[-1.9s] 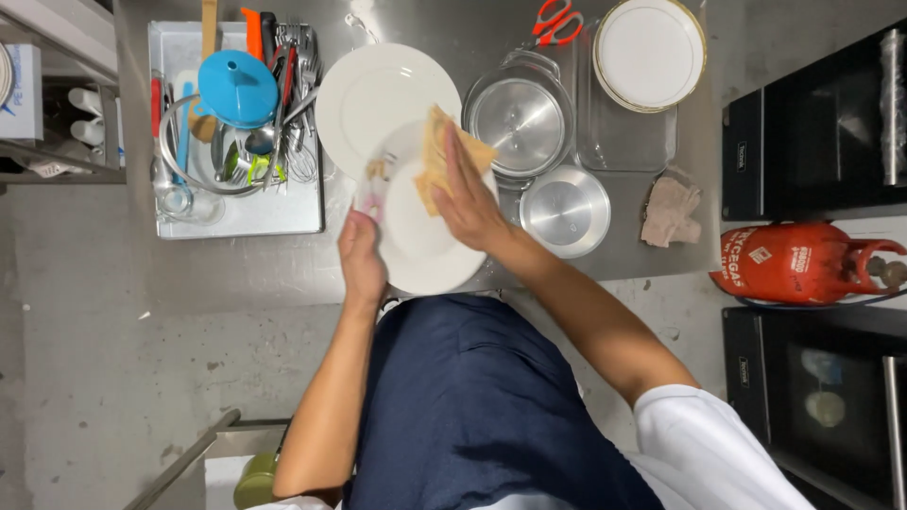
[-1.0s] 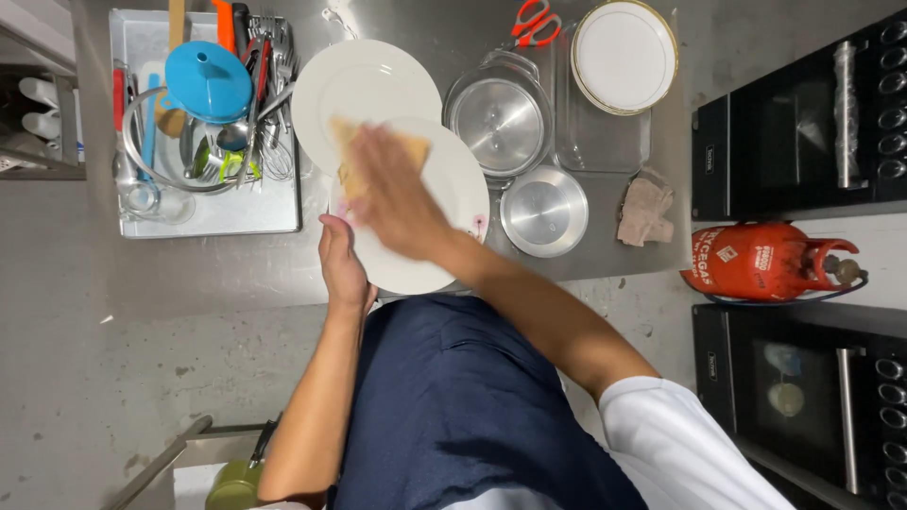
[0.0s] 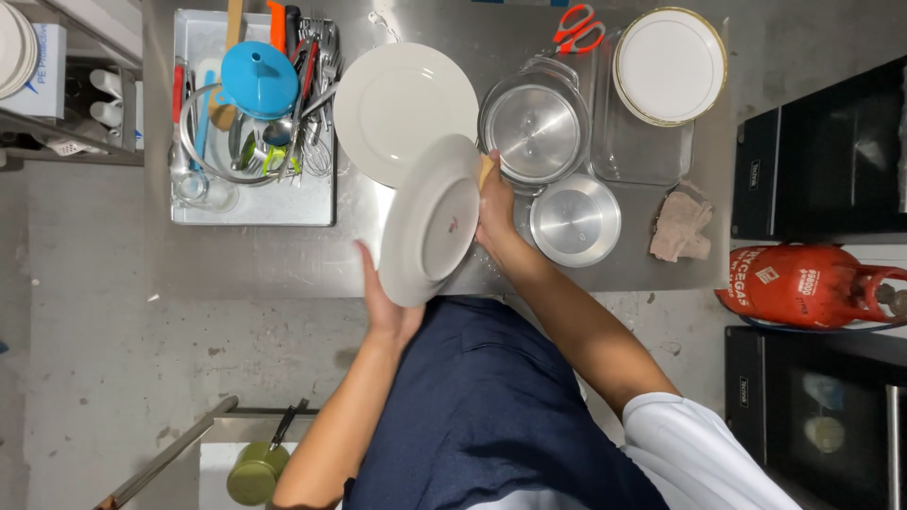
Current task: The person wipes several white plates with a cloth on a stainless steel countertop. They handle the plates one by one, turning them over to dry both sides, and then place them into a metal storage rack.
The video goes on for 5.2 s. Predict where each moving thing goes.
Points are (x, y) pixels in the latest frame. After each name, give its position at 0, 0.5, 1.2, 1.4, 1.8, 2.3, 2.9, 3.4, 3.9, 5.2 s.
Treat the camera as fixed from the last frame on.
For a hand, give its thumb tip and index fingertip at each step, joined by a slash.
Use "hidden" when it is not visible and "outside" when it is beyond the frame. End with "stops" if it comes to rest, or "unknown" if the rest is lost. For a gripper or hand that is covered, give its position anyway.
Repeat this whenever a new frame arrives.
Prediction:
white plate with pink flowers: (431, 221) (437, 206) (390, 195) (406, 240) (422, 259) (368, 248) (420, 240) (455, 268) (475, 263) (434, 282)
yellow cloth: (486, 170) (410, 174) (463, 159) (428, 286) (397, 202) (392, 209) (389, 271) (406, 252) (440, 216) (693, 134)
stack of gold-rimmed white plates: (670, 67) (670, 67) (670, 67) (670, 67) (670, 67) (670, 67) (670, 67) (670, 67) (670, 67) (712, 53)
left hand: (373, 244)/(418, 230) (360, 225)/(401, 203) (316, 208)/(353, 188) (317, 206)/(381, 203) (334, 231)/(386, 223) (272, 247)/(324, 223) (333, 251)/(385, 227) (370, 254)/(412, 239) (395, 270)/(435, 243) (365, 337)/(380, 279)
right hand: (495, 153)/(469, 163) (377, 228)/(370, 182) (443, 160)/(467, 161) (433, 278)/(441, 267) (372, 244)/(373, 185) (398, 243)/(376, 199) (400, 315)/(392, 251) (409, 285)/(397, 227) (446, 243)/(442, 196) (732, 87)/(681, 117)

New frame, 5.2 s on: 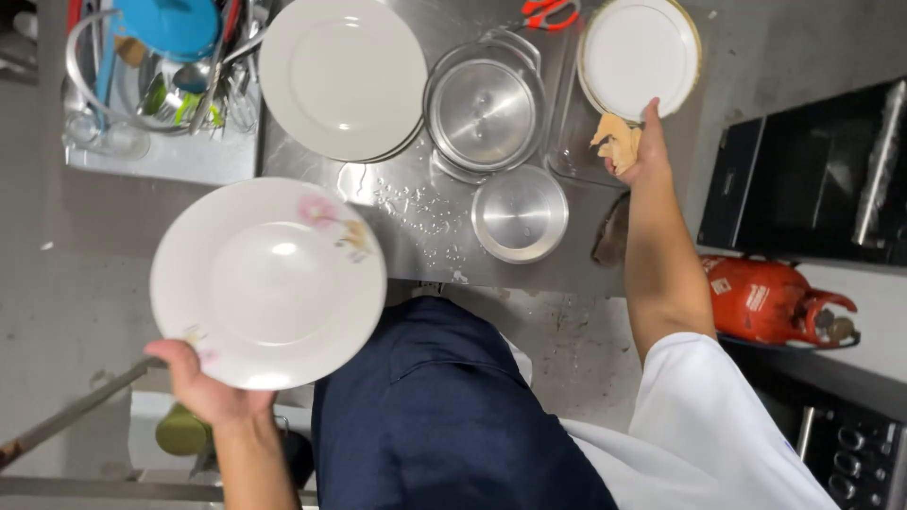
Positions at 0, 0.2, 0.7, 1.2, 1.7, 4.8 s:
white plate with pink flowers: (268, 283) (212, 336) (238, 324) (72, 442) outside hidden
yellow cloth: (618, 142) (617, 127) (620, 173) (338, 282) (150, 382) (84, 417)
stack of gold-rimmed white plates: (639, 57) (641, 52) (622, 112) (195, 247) outside hidden
left hand: (151, 344)/(206, 274) (112, 425)/(140, 357) (139, 397)/(186, 337) outside/(38, 475) outside unknown
right hand: (659, 96)/(609, 122) (635, 92)/(610, 108) (638, 146)/(614, 142) (303, 252)/(307, 231) (92, 368)/(103, 365) (38, 424)/(72, 417)

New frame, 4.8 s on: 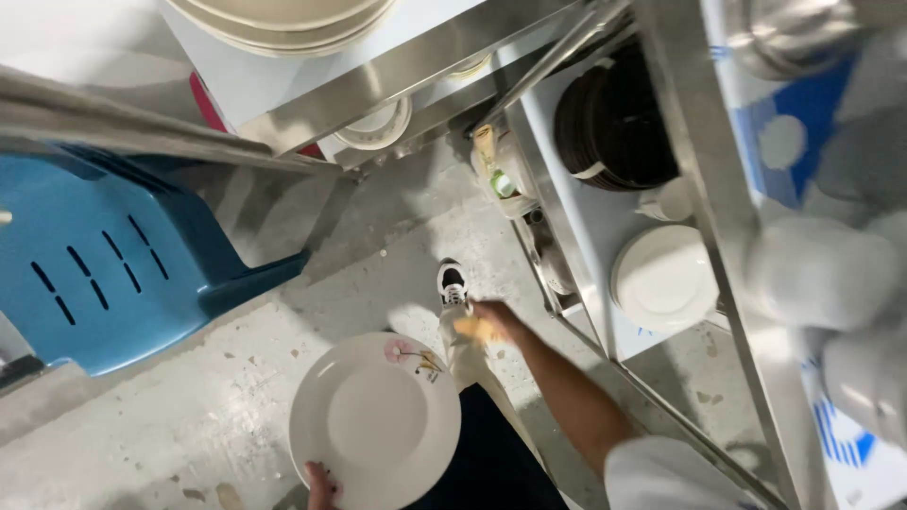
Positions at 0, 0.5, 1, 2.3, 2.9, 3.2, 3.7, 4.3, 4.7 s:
white plate with pink flowers: hidden (508, 398) (562, 476) (586, 305) (595, 270) (575, 259) (561, 246) (561, 247) (560, 189)
yellow cloth: (479, 329) (593, 460) outside (572, 390) (587, 356) (566, 340) (554, 327) (550, 325) (551, 280)
bunch of cream deep plates: (276, 9) (276, 9) (276, 9) (276, 9) outside outside outside outside outside
right hand: (469, 295)/(469, 309) (589, 409)/(558, 408) outside/(605, 493) (609, 361)/(592, 342) (623, 324)/(606, 308) (600, 312)/(582, 297) (588, 298)/(573, 280) (582, 296)/(569, 276) (586, 248)/(567, 222)

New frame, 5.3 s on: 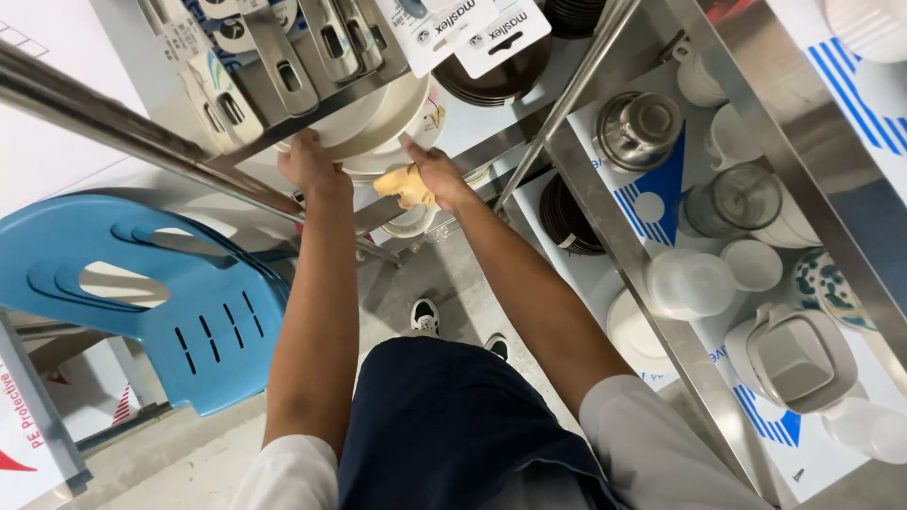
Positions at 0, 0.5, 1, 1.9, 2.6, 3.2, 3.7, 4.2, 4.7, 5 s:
white plate with pink flowers: (385, 125) (372, 107) hidden hidden hidden hidden hidden hidden hidden hidden
yellow cloth: (404, 186) (387, 162) (371, 175) (451, 245) (533, 455) outside outside outside hidden hidden
bunch of cream deep plates: (354, 116) (355, 97) (318, 122) (316, 131) (271, 224) hidden hidden hidden hidden hidden
left hand: (308, 129)/(304, 129) (303, 97)/(302, 92) (270, 135)/(255, 133) (298, 154)/(247, 169) (459, 415)/(446, 374) outside outside outside unknown
right hand: (407, 139)/(407, 158) (396, 126)/(390, 125) (369, 134)/(370, 134) (446, 213)/(443, 204) (518, 419)/(521, 388) outside outside outside unknown

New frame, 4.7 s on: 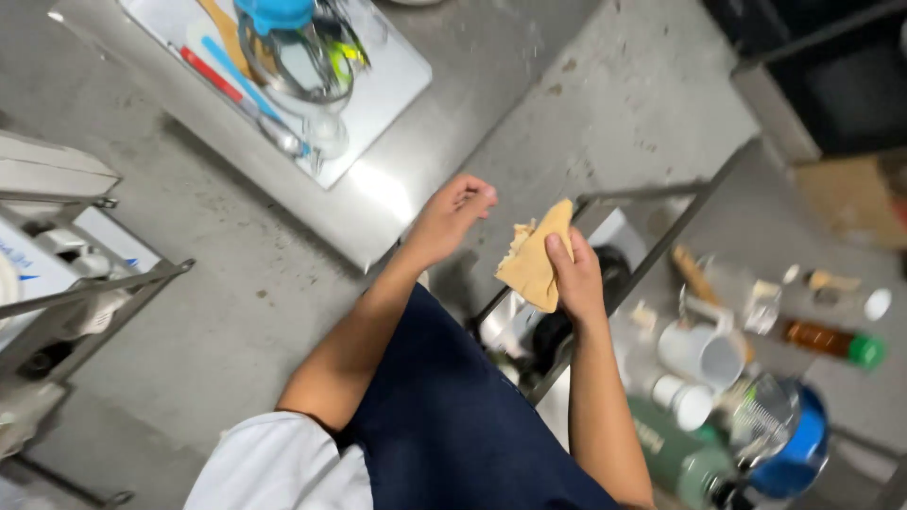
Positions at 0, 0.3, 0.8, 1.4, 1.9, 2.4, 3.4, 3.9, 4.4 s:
yellow cloth: (537, 258) (610, 151) (567, 47) outside (682, 11) outside (527, 3) outside (540, 6)
large plain white plate: hidden outside outside outside outside (370, 10) outside outside outside
left hand: (487, 197)/(488, 198) (459, 99)/(454, 103) (536, 81)/(538, 75) (373, 60)/(341, 87) (346, 34)/(327, 55) (333, 63)/(318, 53) (454, 47)/(441, 4) (489, 28)/(487, 8) (417, 42)/outside
right hand: (551, 241)/(541, 238) (634, 163)/(632, 153) (602, 45)/(566, 29) outside outside outside (525, 77)/(510, 14) outside (552, 84)/(530, 24)

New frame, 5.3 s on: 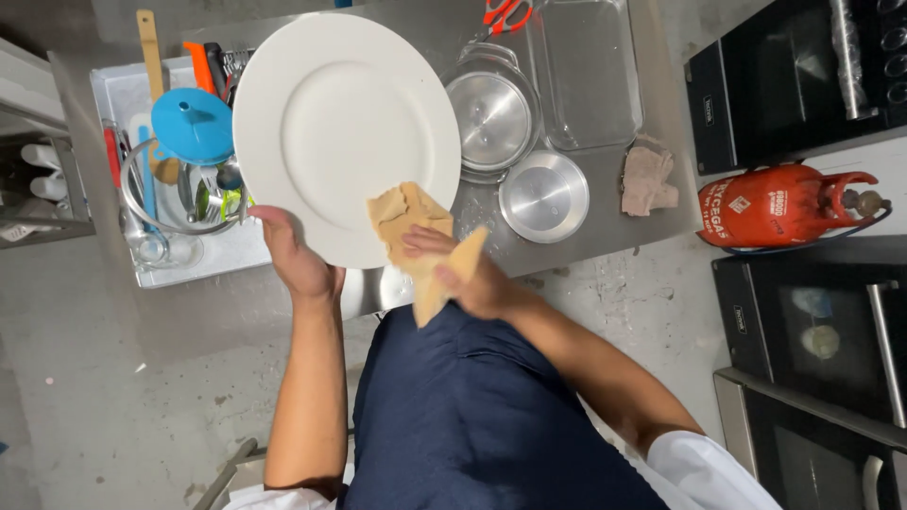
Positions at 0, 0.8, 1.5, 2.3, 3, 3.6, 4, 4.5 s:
yellow cloth: (422, 244) (502, 151) (373, 194) (443, 144) (435, 178) (479, 154) (512, 85) (461, 115)
large plain white plate: (347, 140) (465, 184) (410, 148) (377, 166) (351, 125) (350, 132) (490, 214) (392, 180)
left hand: (254, 207)/(283, 160) (375, 219)/(407, 188) (333, 202)/(365, 176) (281, 210)/(317, 180) (245, 205)/(279, 153) (243, 214)/(270, 158) (384, 216)/(401, 208) (306, 265)/(348, 215)
right hand: (430, 269)/(411, 233) (467, 190)/(502, 138) (388, 245)/(379, 185) (423, 181)/(437, 122) (428, 240)/(420, 193) (483, 193)/(481, 140) (512, 93)/(483, 69) (478, 85)/(456, 109)

